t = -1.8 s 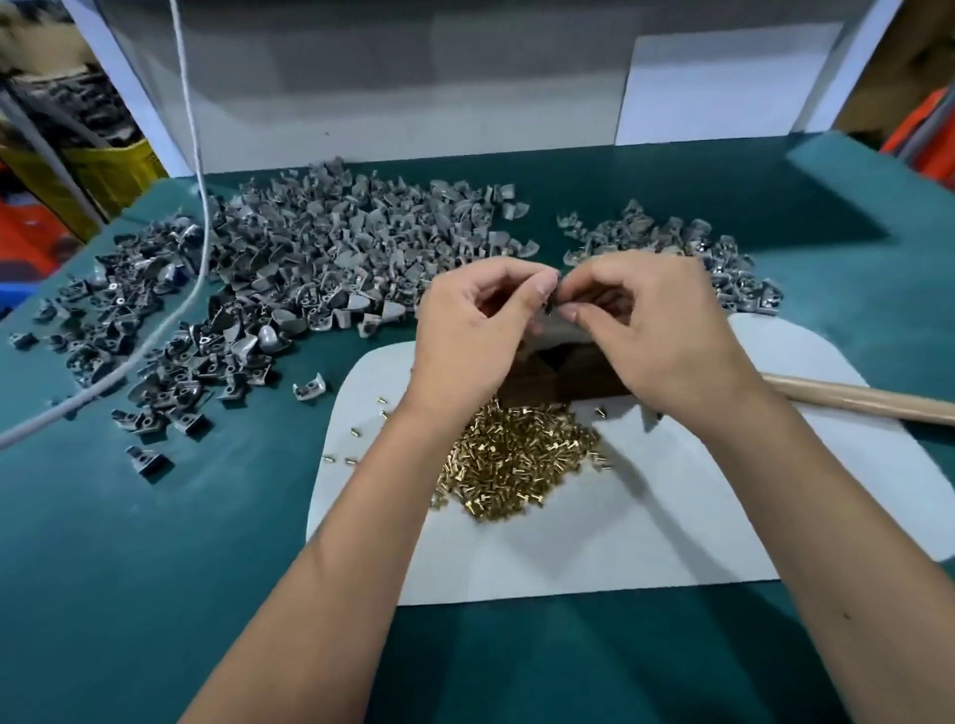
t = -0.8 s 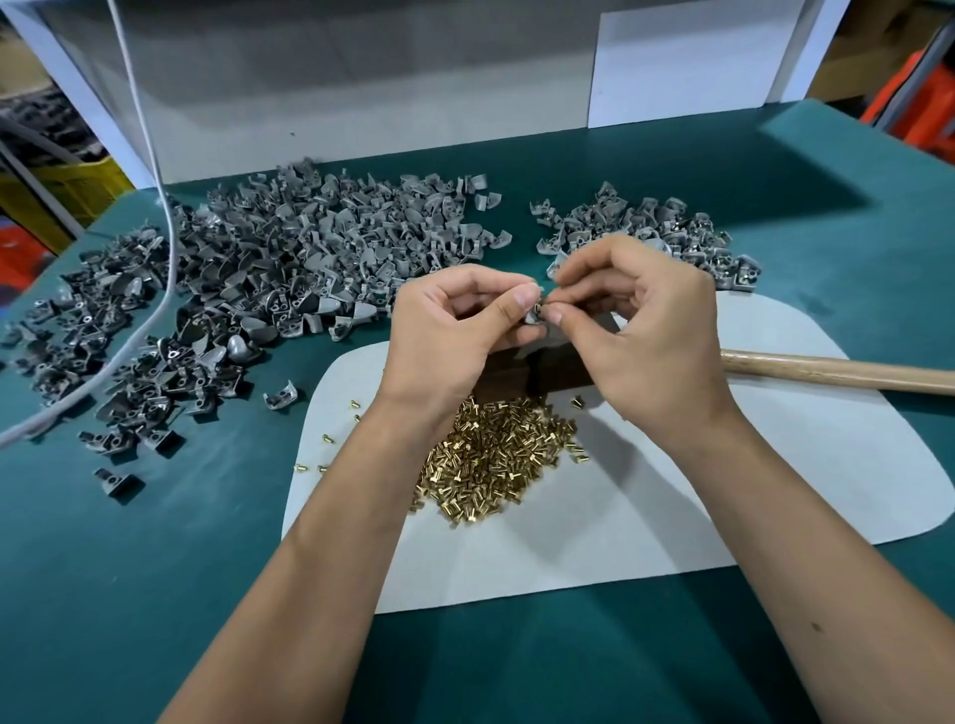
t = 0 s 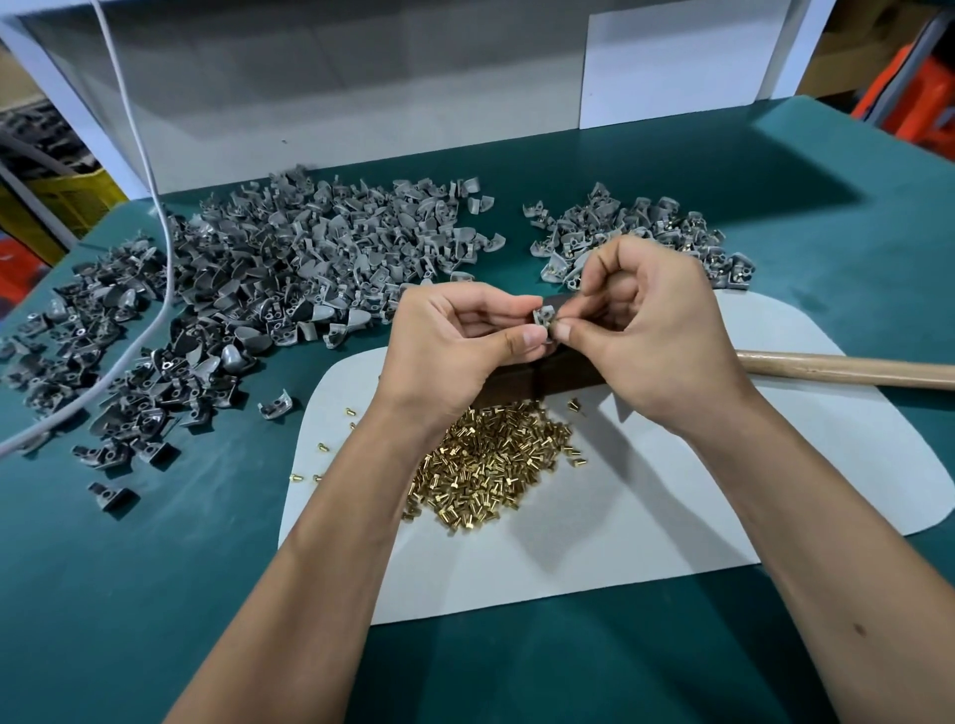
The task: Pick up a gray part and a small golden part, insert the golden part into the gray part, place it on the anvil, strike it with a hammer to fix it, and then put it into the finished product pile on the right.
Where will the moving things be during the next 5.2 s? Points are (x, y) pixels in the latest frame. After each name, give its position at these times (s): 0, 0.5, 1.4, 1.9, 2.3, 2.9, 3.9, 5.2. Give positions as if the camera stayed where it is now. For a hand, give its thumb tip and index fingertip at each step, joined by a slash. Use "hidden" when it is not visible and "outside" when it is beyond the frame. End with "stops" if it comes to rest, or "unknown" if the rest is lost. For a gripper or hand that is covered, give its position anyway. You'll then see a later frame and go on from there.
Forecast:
small gray part: (545, 316) (549, 324) (538, 305) (535, 305) (530, 296) (547, 287) (542, 294) (540, 301)
small golden rivet: (551, 328) hidden hidden (543, 323) (538, 308) hidden (551, 313) (548, 316)
left hand: (541, 344)/(537, 312) (543, 346)/(543, 315) (536, 327)/(534, 293) (532, 325)/(529, 296) (523, 315)/(528, 290) (542, 319)/(537, 289) (544, 325)/(537, 301) (540, 331)/(534, 298)
right hand: (556, 329)/(583, 295) (555, 334)/(567, 301) (556, 307)/(566, 307) (557, 314)/(561, 313) (555, 301)/(555, 278) (571, 284)/(568, 287) (565, 292)/(561, 298) (562, 300)/(554, 305)

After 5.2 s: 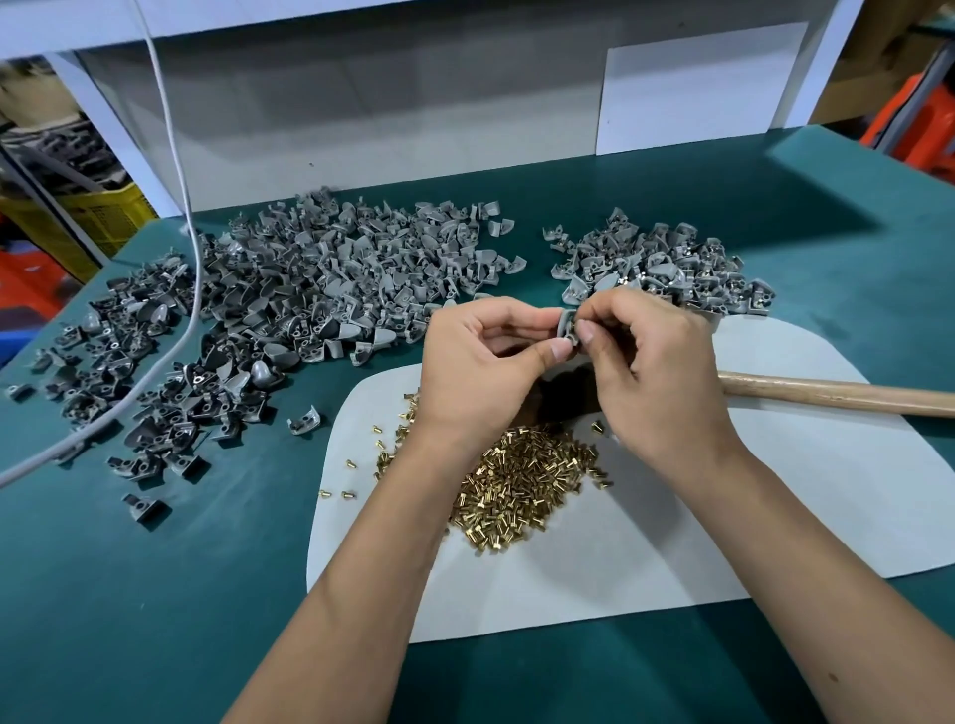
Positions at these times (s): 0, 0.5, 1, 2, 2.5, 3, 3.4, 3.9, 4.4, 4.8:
hammer with wooden handle: (791, 390) (791, 390) (837, 396) (831, 391) (868, 359) (849, 373) (860, 368) (865, 374) (864, 381) (715, 397)
small gray part: (567, 325) (564, 350) (560, 355) (566, 359) (565, 359) (562, 363) (565, 361) (577, 375) (572, 354) (568, 339)
small golden rivet: (575, 340) (566, 347) (559, 352) (563, 356) (562, 357) (562, 358) (561, 359) (574, 370) (571, 347) hidden
left hand: (567, 355)/(562, 323) (561, 352)/(560, 343) (547, 364)/(544, 343) (553, 370)/(554, 360) (553, 371)/(551, 361) (550, 373)/(551, 361) (554, 373)/(553, 359) (569, 385)/(568, 373) (558, 364)/(567, 358) (547, 346)/(558, 347)
right hand: (589, 325)/(580, 330) (609, 301)/(608, 321) (674, 389)/(681, 381) (602, 298)/(624, 324) (599, 284)/(618, 304) (586, 311)/(605, 327) (608, 264)/(618, 288) (660, 328)/(677, 327) (685, 357)/(664, 347) (556, 351)/(552, 333)

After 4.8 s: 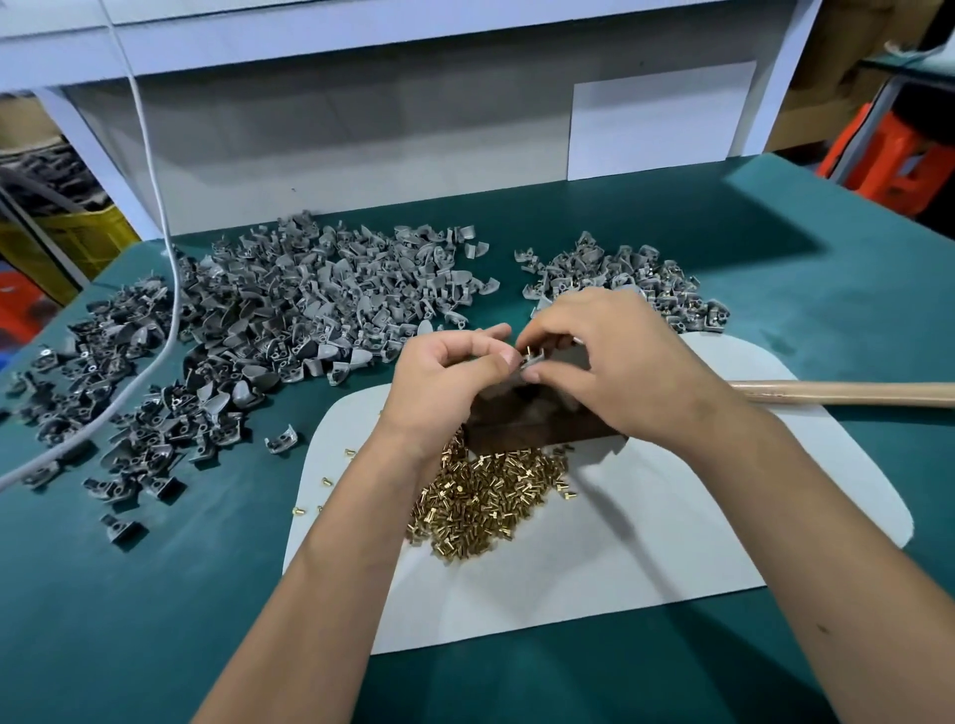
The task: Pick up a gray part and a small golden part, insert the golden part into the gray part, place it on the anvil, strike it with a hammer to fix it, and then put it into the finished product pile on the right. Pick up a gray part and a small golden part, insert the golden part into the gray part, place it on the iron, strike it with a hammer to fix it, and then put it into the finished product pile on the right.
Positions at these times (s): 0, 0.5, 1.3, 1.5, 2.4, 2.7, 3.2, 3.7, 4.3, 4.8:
small gray part: (531, 358) (568, 300) hidden hidden hidden hidden hidden hidden hidden hidden
small gray part: (281, 440) (281, 440) (274, 442) (287, 445) (264, 367) (296, 359) (294, 352) (477, 300) (511, 338) (513, 343)
left hand: (513, 365)/(522, 366) (399, 291)/(409, 305) (273, 444)/(283, 430) (283, 448)/(284, 436) (264, 346)/(274, 344) (288, 347)/(305, 338) (301, 361)/(294, 341) (474, 321)/(470, 287) (515, 359)/(505, 320) (515, 366)/(505, 338)
right hand: (520, 370)/(517, 353) (546, 297)/(612, 309) (310, 504)/(300, 503) (340, 479)/(331, 492) (351, 451)/(343, 455) (357, 452)/(342, 461) (348, 430)/(335, 439) (517, 333)/(498, 317) (530, 342)/(537, 319) (531, 347)/(533, 343)

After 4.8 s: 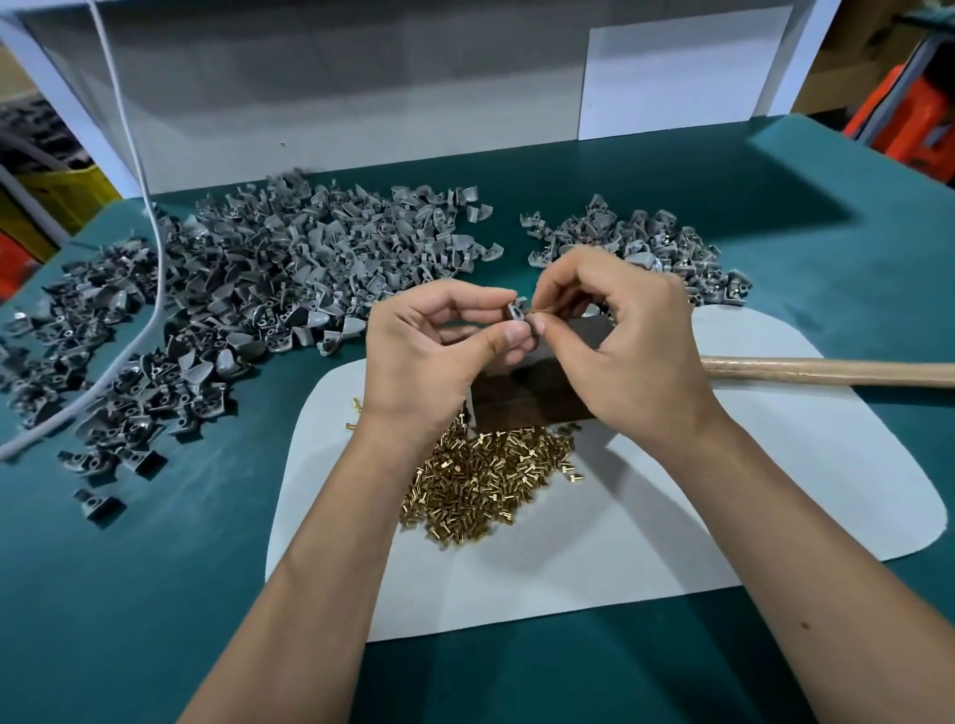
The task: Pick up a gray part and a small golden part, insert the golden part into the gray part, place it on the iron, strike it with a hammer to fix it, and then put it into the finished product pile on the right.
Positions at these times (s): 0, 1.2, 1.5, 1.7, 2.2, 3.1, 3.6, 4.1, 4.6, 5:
hammer with wooden handle: (773, 370) (773, 370) (773, 370) (773, 370) (773, 370) (773, 370) (836, 374) (863, 355) (850, 388) (851, 372)
small gray part: (519, 311) (517, 316) (514, 307) (516, 306) (525, 309) (529, 326) (543, 346) stops
small golden rivet: (528, 316) (526, 316) (526, 316) (527, 318) (530, 321) (535, 324) (540, 334) (544, 344) stops
left hand: (521, 336)/(510, 305) (521, 340)/(513, 309) (513, 331)/(509, 299) (512, 323)/(512, 299) (528, 332)/(520, 309) (545, 347)/(531, 325) (531, 336)/(542, 330) (530, 353)/(529, 339) (529, 354)/(531, 353) (528, 356)/(532, 354)
right hand: (538, 315)/(541, 310) (550, 323)/(556, 327) (543, 315)/(541, 304) (541, 304)/(536, 299) (546, 307)/(544, 307) (549, 310)/(542, 319) (667, 364)/(662, 375) (672, 307)/(676, 313) (586, 295)/(617, 325) (590, 288)/(631, 323)

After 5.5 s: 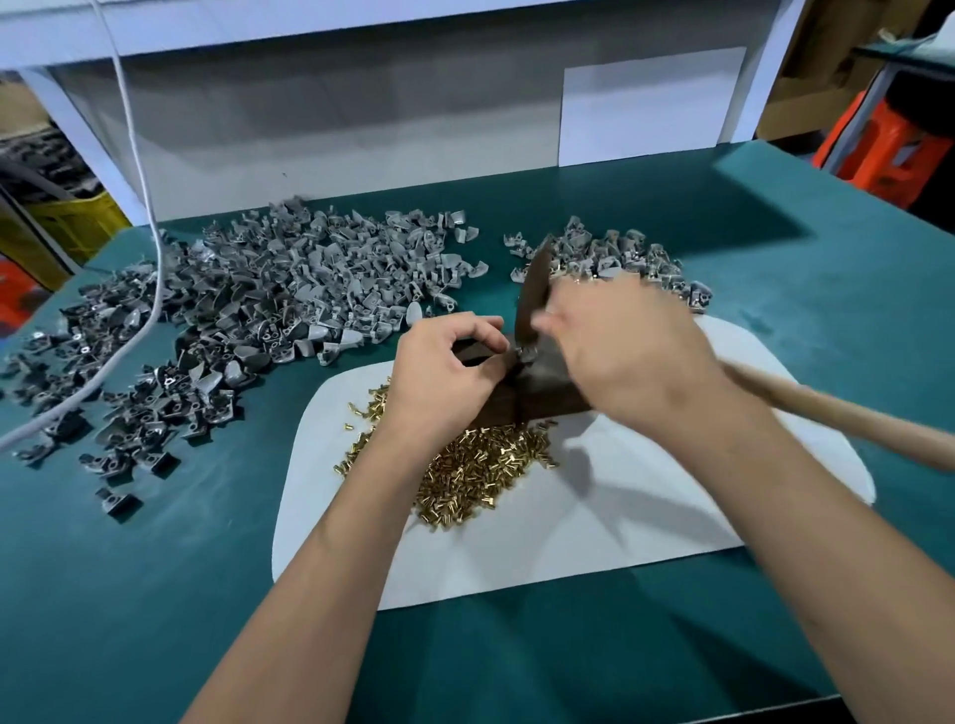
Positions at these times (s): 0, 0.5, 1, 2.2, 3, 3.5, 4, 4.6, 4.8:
hammer with wooden handle: (746, 378) (757, 344) (774, 402) (739, 383) stops
small gray part: hidden hidden hidden hidden hidden hidden (345, 329) (486, 321) (492, 324)
left hand: (507, 361)/(510, 358) (507, 362)/(512, 357) (511, 362)/(512, 357) (505, 352)/(512, 358) (333, 356)/(341, 338) (348, 355)/(346, 338) (355, 335)/(351, 323) (486, 328)/(485, 313) (493, 328)/(482, 320)
right hand: (536, 291)/(552, 305) (548, 267)/(569, 286) (546, 315)/(568, 336) (547, 350)/(536, 330) (467, 306)/(483, 309) (400, 366)/(390, 363) (415, 360)/(396, 371) (524, 328)/(504, 311) (523, 325)/(509, 308)

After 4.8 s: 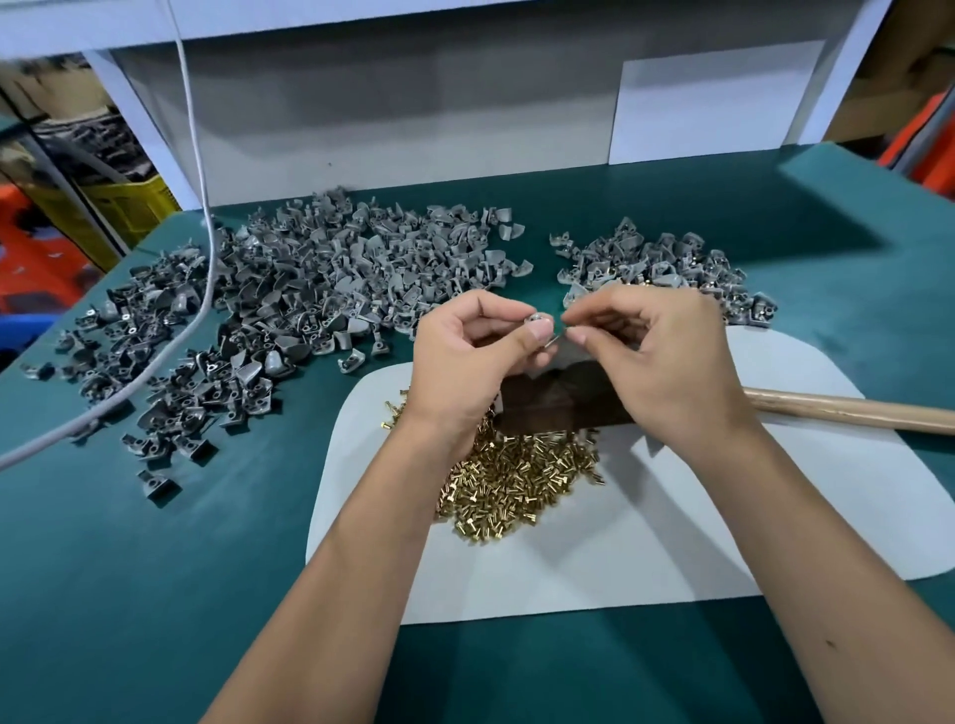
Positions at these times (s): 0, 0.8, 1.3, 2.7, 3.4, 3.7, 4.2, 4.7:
hammer with wooden handle: (803, 405) (803, 405) (803, 405) (803, 405) (803, 405) (829, 411) (858, 366) (793, 377)
small gray part: (543, 328) (551, 327) (554, 332) (559, 319) (554, 330) (571, 358) stops
small golden rivet: (563, 334) (556, 331) (561, 339) (563, 324) (566, 338) (567, 344) (569, 354) (568, 356)
left hand: (544, 332)/(533, 324) (546, 351)/(543, 320) (553, 357)/(543, 330) (565, 344)/(558, 319) (572, 350)/(544, 302) (564, 350)/(568, 346) (557, 362)/(555, 354) (554, 363)/(556, 363)
right hand: (576, 331)/(563, 312) (568, 327)/(558, 320) (571, 331)/(563, 332) (580, 316)/(574, 318) (575, 322)/(568, 335) (675, 385)/(696, 373) (687, 319)/(700, 317) (608, 279)/(626, 310)

